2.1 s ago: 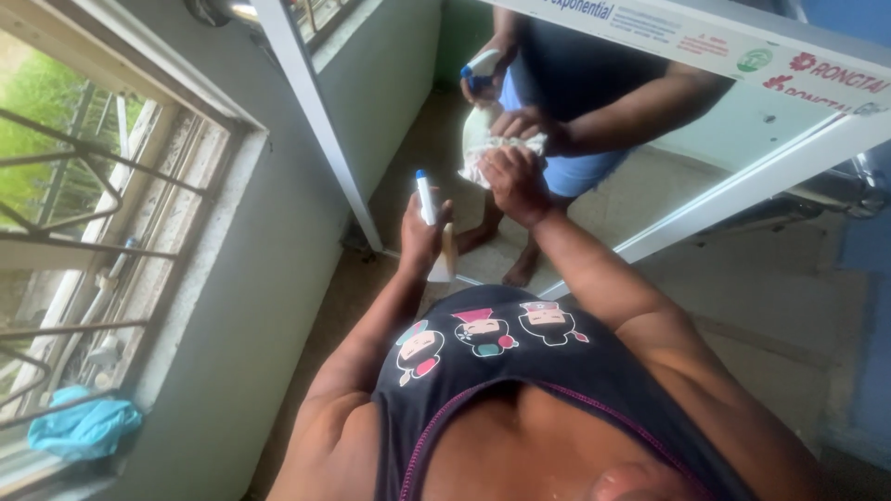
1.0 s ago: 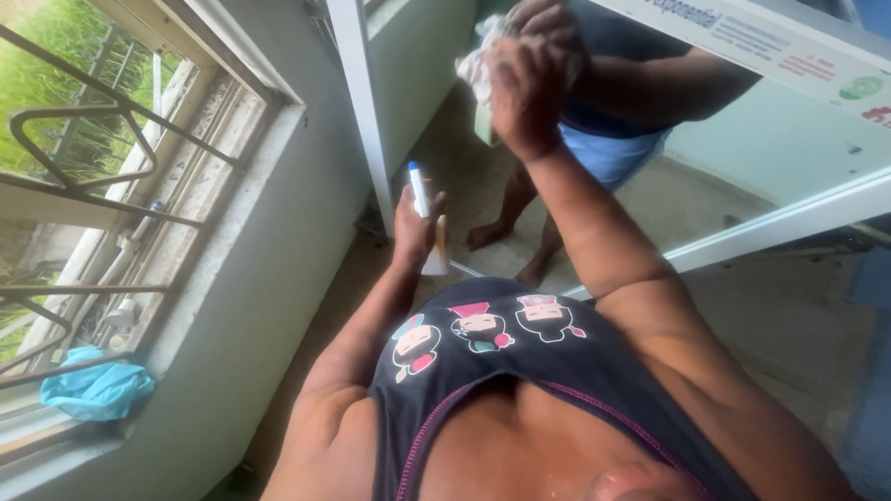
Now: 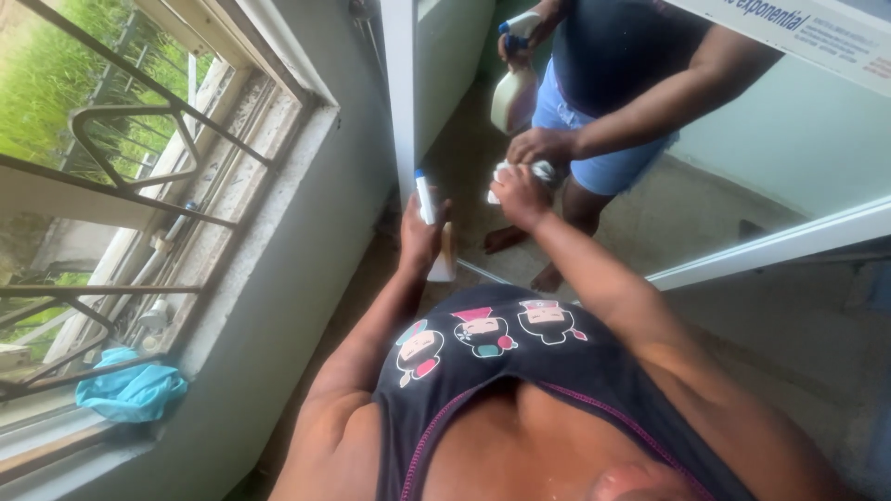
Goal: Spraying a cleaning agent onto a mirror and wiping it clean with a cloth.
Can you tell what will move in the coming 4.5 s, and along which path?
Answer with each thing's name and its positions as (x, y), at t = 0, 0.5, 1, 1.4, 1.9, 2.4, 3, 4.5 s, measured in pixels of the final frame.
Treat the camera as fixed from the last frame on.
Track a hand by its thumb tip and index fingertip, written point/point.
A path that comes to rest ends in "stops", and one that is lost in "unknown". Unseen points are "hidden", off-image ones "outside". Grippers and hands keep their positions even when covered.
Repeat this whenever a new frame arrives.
spray bottle with blue nozzle: (433, 230) (438, 230) (429, 230) (416, 235) (408, 236) (431, 221) (481, 218) (520, 221)
white cleaning cloth: (510, 181) (517, 44) (479, 76) (464, 132) (480, 191) (528, 46) (629, 76) (615, 181)
left hand: (446, 204)/(433, 191) (451, 202)/(436, 191) (441, 204)/(427, 193) (427, 208)/(415, 197) (414, 209)/(408, 198) (446, 193)/(432, 179) (500, 192)/(488, 179) (543, 199)/(530, 186)
right hand: (497, 187)/(494, 185) (525, 50)/(521, 25) (459, 78)/(459, 69) (447, 148)/(446, 146) (484, 185)/(476, 182) (542, 36)/(534, 25) (647, 64)/(639, 51) (620, 175)/(613, 171)

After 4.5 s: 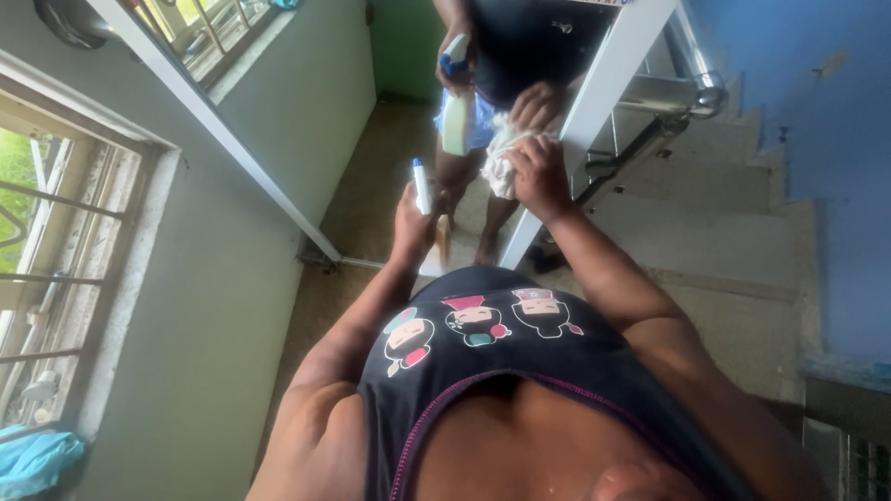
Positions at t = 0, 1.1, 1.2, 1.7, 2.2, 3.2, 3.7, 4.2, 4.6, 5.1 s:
spray bottle with blue nozzle: (430, 220) (434, 229) (436, 230) (436, 235) (426, 240) (423, 241) (416, 240) (406, 234) (401, 233) (392, 230)
white cleaning cloth: (510, 164) (503, 164) (499, 178) (493, 208) (498, 79) (474, 176) (451, 141) (434, 74) (423, 130) (437, 165)
left hand: (445, 194)/(434, 183) (451, 205)/(441, 194) (453, 206)/(444, 196) (447, 208)/(441, 198) (440, 215)/(426, 202) (435, 215)/(421, 203) (425, 213)/(411, 203) (418, 208)/(404, 197) (413, 206)/(401, 193) (405, 203)/(395, 192)
right hand: (513, 157)/(506, 154) (511, 165)/(507, 153) (507, 178)/(501, 166) (486, 201)/(486, 199) (525, 64)/(511, 38) (467, 193)/(460, 186) (456, 141)/(444, 139) (436, 78)/(428, 66) (420, 140)/(408, 127) (431, 178)/(423, 172)

